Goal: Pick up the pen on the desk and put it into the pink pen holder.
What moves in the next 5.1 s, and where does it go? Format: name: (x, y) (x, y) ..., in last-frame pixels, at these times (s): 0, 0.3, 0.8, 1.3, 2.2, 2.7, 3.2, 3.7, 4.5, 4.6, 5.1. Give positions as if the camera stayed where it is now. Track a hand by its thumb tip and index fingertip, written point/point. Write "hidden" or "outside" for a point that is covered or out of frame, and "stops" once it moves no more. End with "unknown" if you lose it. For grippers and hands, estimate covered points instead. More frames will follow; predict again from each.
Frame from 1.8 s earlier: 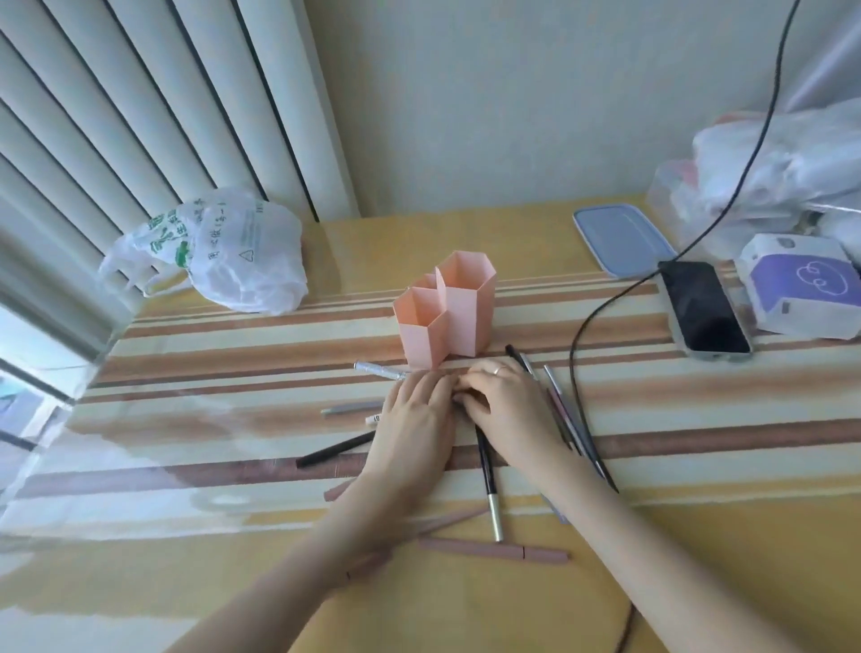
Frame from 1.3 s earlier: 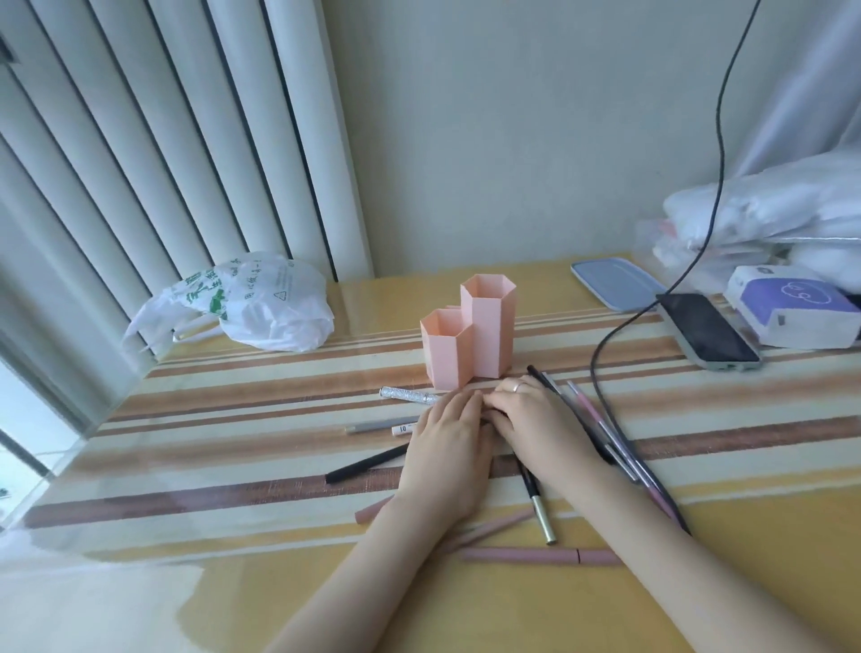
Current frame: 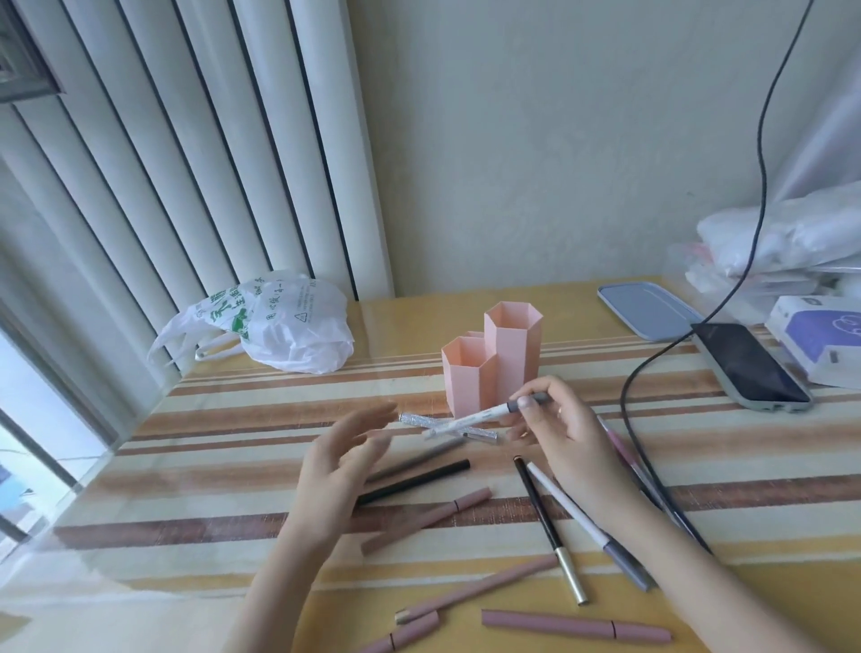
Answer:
pink hexagonal pen holder: (494, 359) (494, 359) (494, 359) (495, 348) (506, 378) (510, 370) (510, 370) (510, 370) (481, 430) (481, 431) (482, 390)
white pen with gray cap: (487, 415) (373, 395) (392, 435) (412, 456) (407, 479) (346, 427) (321, 418) (380, 428) (345, 421) (355, 422) (389, 436)
slim gray pen: (414, 460) (414, 460) hidden hidden (429, 453) (360, 411) (333, 402) (392, 416) (356, 410) (367, 412) (391, 410)
black pen: (412, 482) (412, 482) (412, 482) (424, 476) (424, 463) (363, 437) (350, 432) (408, 422) (369, 420) (380, 421) (398, 433)
silver patterned pen: (449, 427) (449, 427) (449, 427) (449, 427) (449, 427) (435, 433) (411, 386) (437, 377) (394, 366) (408, 369) (416, 393)
left hand: (392, 438)/(407, 409) (368, 413)/(391, 420) (380, 445)/(402, 413) (434, 491)/(423, 446) (409, 471)/(397, 464) (363, 411)/(367, 445) (349, 392)/(376, 410) (438, 431)/(441, 439) (397, 413)/(410, 425) (405, 418)/(415, 428) (409, 427)/(413, 428)
right hand: (520, 397)/(512, 405) (442, 386)/(439, 370) (412, 478)/(421, 454) (435, 393)/(459, 385) (492, 388)/(508, 402) (467, 423)/(467, 435) (426, 388)/(434, 393) (414, 392)/(432, 375) (423, 398)/(443, 404) (434, 407)/(445, 398) (429, 387)/(443, 401)

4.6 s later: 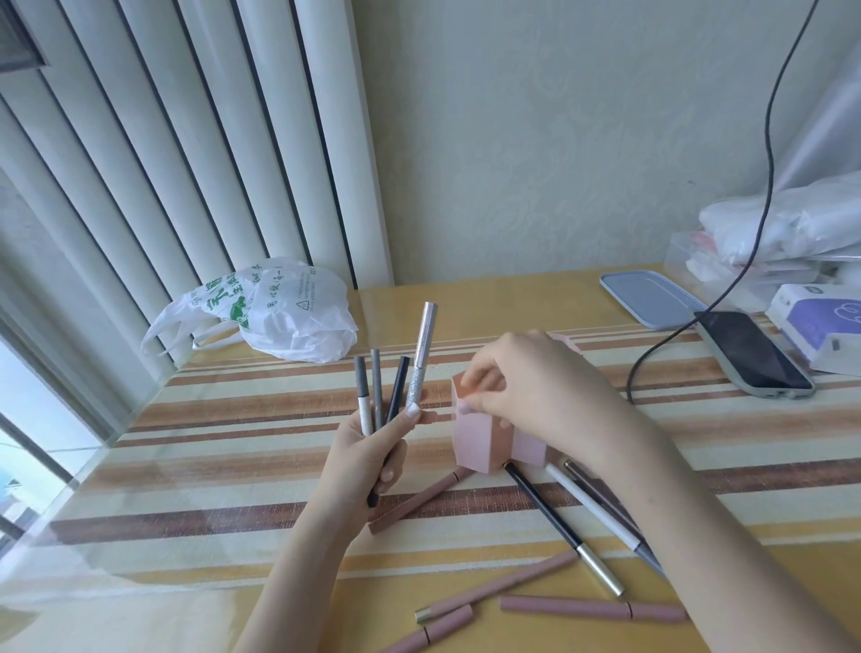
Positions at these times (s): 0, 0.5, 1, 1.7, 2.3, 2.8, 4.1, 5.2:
pink hexagonal pen holder: (504, 420) (502, 379) (496, 415) stops
white pen with gray cap: (366, 412) (398, 425) (371, 412) (359, 403) (397, 411) (378, 407) (375, 411) (385, 407)
slim gray pen: (378, 401) (400, 400) (373, 381) (364, 391) (409, 398) (390, 399) (383, 412) (477, 362)
black pen: (393, 411) (409, 423) (384, 405) (374, 431) (409, 442) (441, 373) (468, 395) (468, 395)
silver patterned pen: (421, 358) (427, 382) (404, 362) (480, 357) (455, 385) stops
left hand: (419, 407)/(426, 417) (420, 416)/(424, 417) (401, 400)/(407, 407) (384, 390)/(395, 395) (428, 409)/(434, 431) (396, 396)/(421, 420) (386, 395)/(424, 387) (385, 395)/(423, 377)
right hand: (450, 396)/(459, 387) (442, 376)/(455, 390) (434, 380)/(465, 407) (490, 291)/(529, 291) (425, 366)/(422, 343) (492, 308)/(484, 285) (476, 326)/(462, 329) (494, 293)/(498, 278)

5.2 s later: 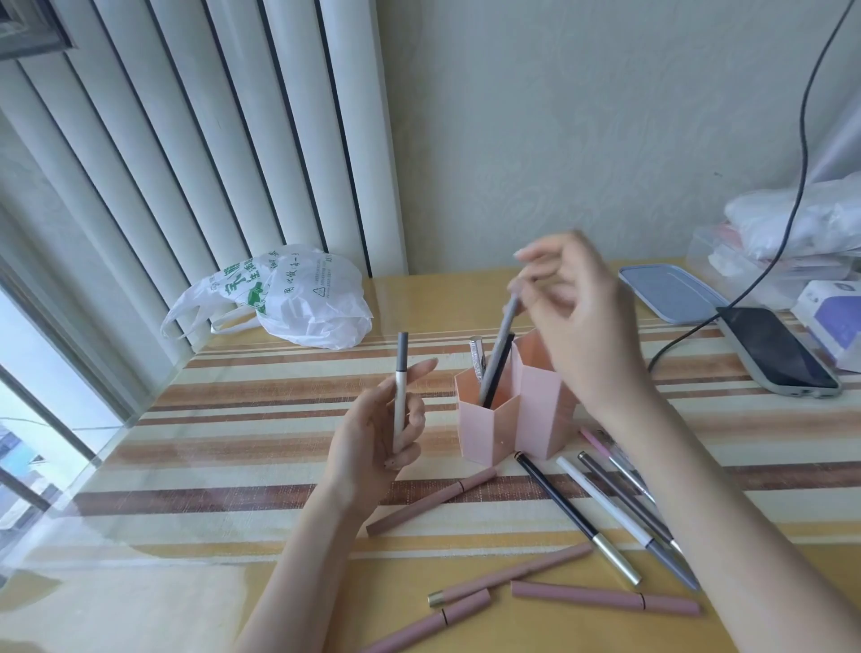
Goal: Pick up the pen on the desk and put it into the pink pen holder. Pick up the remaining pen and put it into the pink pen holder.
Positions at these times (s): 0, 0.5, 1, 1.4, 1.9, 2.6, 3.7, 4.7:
white pen with gray cap: (401, 393) (424, 393) (460, 341) (474, 379) (476, 376) (476, 376) hidden hidden
slim gray pen: (499, 347) (486, 375) (486, 375) (486, 375) (486, 375) (486, 375) hidden hidden
mauve pen: (430, 502) (430, 502) (430, 502) (449, 485) (441, 457) (464, 351) (470, 368) (470, 368)
mauve pen: (605, 598) (605, 598) (605, 598) (605, 598) (605, 598) (605, 598) (605, 598) (537, 563)
mauve pen: (425, 625) (425, 625) (425, 625) (425, 625) (425, 625) (425, 625) (425, 625) outside
left hand: (401, 381)/(439, 364) (430, 389)/(420, 406) (441, 396)/(446, 395) (487, 499)/(454, 471) (471, 462)/(434, 453) (447, 427)/(421, 416) (471, 520)/(467, 500) (503, 563)/(480, 561)
right hand: (514, 281)/(519, 266) (439, 347)/(430, 317) (489, 277)/(501, 262) (462, 338)/(480, 342) (473, 307)/(463, 315) (490, 284)/(499, 265) (494, 545)/(502, 520) (517, 600)/(529, 544)

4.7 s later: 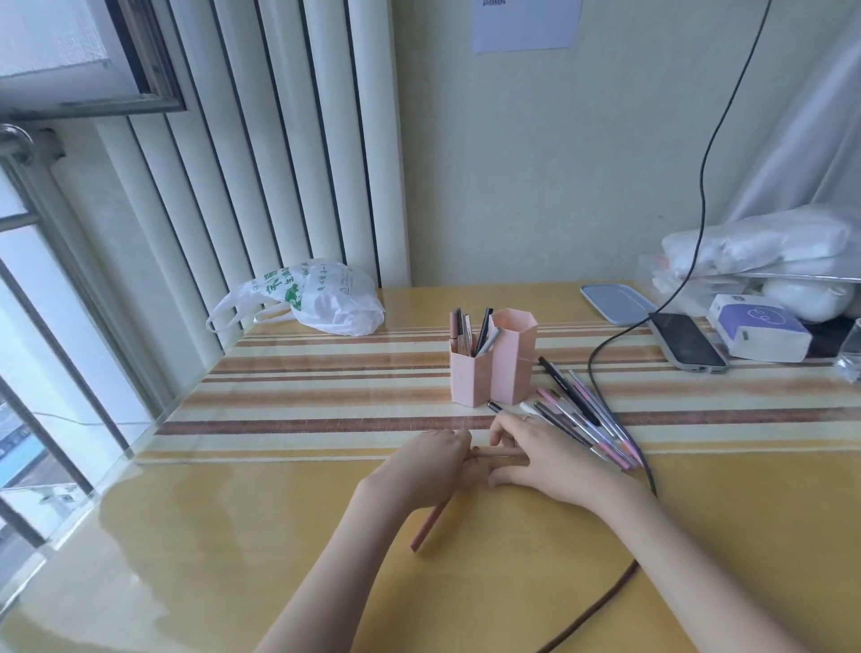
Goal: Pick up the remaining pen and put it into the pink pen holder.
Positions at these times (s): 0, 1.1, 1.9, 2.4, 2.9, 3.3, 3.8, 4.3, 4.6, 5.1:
mauve pen: (498, 452) (505, 378) (513, 291) (472, 311) (463, 331) (463, 331) (463, 331) hidden hidden hidden
mauve pen: (433, 516) (452, 442) (427, 384) (450, 394) (449, 389) (426, 381) (420, 375) (431, 373) (471, 311) (469, 332)
slim pink pencil with gold end: hidden (470, 355) (413, 321) (449, 334) (452, 330) (482, 296) (479, 350) stops
left hand: (475, 456)/(460, 457) (461, 395)/(473, 392) (425, 335)/(441, 321) (453, 355)/(466, 344) (459, 355)/(464, 347) (430, 350)/(438, 344) (416, 342)/(426, 340) (441, 341)/(443, 350) (428, 339)/(436, 344) (455, 364)/(452, 361)
right hand: (484, 476)/(493, 444) (524, 362)/(534, 358) (510, 271)/(514, 234) (463, 291)/(477, 279) (452, 283)/(449, 268) (499, 255)/(512, 245) (455, 302)/(453, 301) (424, 326)/(423, 313) (478, 261)/(495, 247) (465, 306)/(480, 318)

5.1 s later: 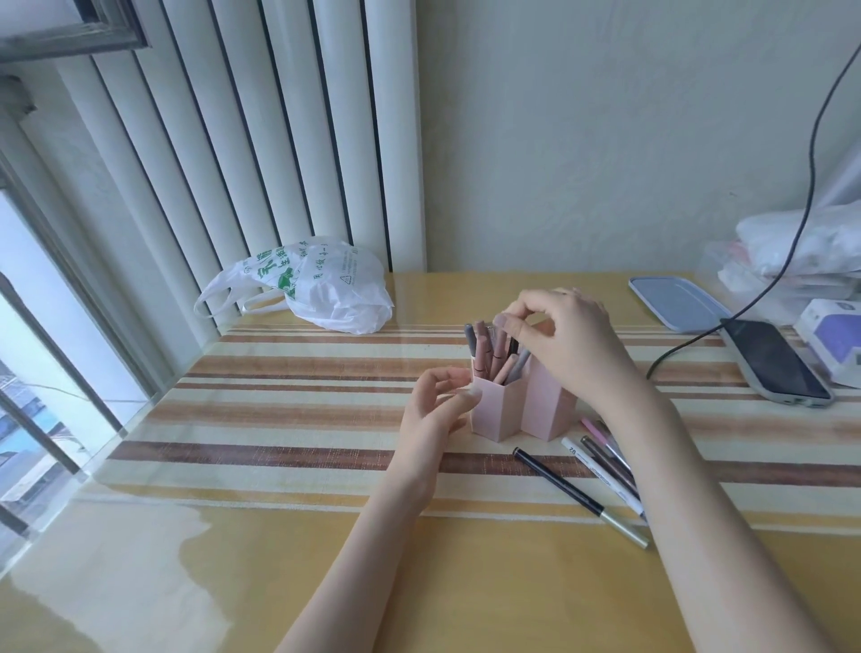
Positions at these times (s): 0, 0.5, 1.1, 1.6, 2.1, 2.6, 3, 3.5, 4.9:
black pencil with silver cap: (580, 497) (589, 504) (583, 500) (584, 518) (603, 515) (595, 509) (571, 470) (560, 416) hidden
white pen with gray cap: (608, 479) (608, 479) (627, 506) (571, 512) (599, 530) (588, 517) (572, 477) (532, 363) (476, 343)
brown pencil with silver cap: (613, 467) (613, 467) (642, 509) (585, 504) (588, 518) (594, 516) (581, 455) (563, 372) (493, 339)
left hand: (478, 393)/(474, 386) (551, 480)/(557, 452) (528, 463)/(547, 459) (541, 472)/(571, 425) (571, 495)/(556, 459) (551, 482)/(556, 442) (562, 481)/(531, 465) (515, 403)/(507, 436) (468, 383)/(479, 414)
right hand: (495, 317)/(514, 333) (582, 303)/(572, 303) (597, 493)/(598, 461) (539, 472)/(560, 436) (536, 457)/(565, 450) (556, 491)/(578, 474) (557, 488)/(548, 460) (583, 375)/(591, 361) (498, 295)/(518, 282)

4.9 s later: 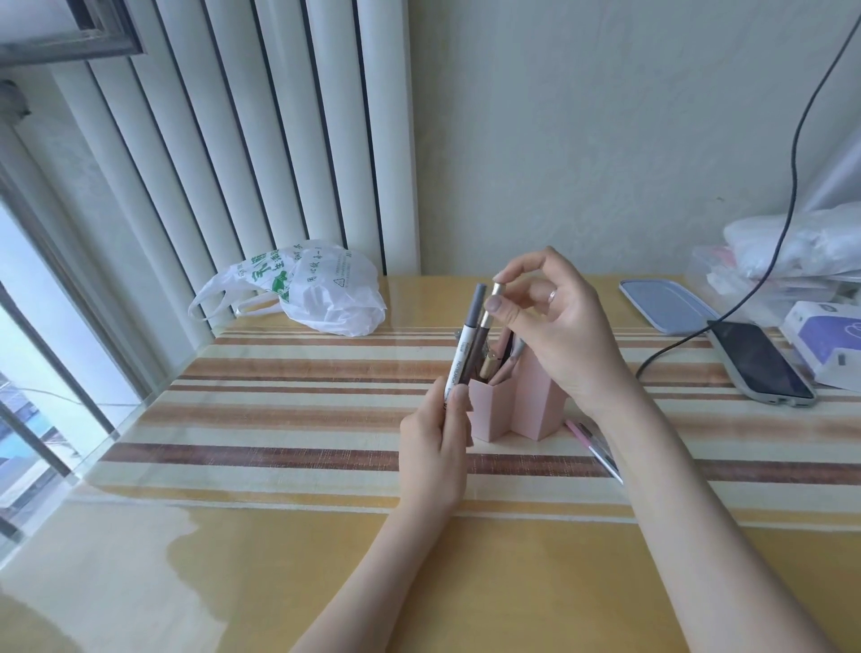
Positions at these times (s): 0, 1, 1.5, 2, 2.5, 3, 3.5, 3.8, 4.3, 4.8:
white pen with gray cap: (464, 343) (467, 349) (509, 324) (507, 343) stops
brown pencil with silver cap: (480, 339) (483, 367) stops
long black pen with white lettering: (628, 426) (628, 426) (628, 426) (628, 426) (609, 422) (595, 431) (655, 375) (680, 348) (644, 298) (555, 341)
left hand: (457, 383)/(468, 414) (461, 387)/(469, 399) (510, 413)/(463, 367) (508, 418)/(465, 369) (502, 418)/(475, 417) (506, 427)/(485, 423) (519, 439)/(510, 421) (505, 430)/(497, 410) (494, 416)/(470, 401) (495, 419)/(473, 407)
right hand: (485, 296)/(504, 284) (477, 307)/(474, 298) (526, 277)/(536, 271) (542, 286)/(519, 299) (578, 434)/(602, 395) (585, 433)/(590, 430) (663, 357)/(668, 368) (750, 333)/(705, 329) (694, 258)/(733, 231) (564, 316)/(559, 315)

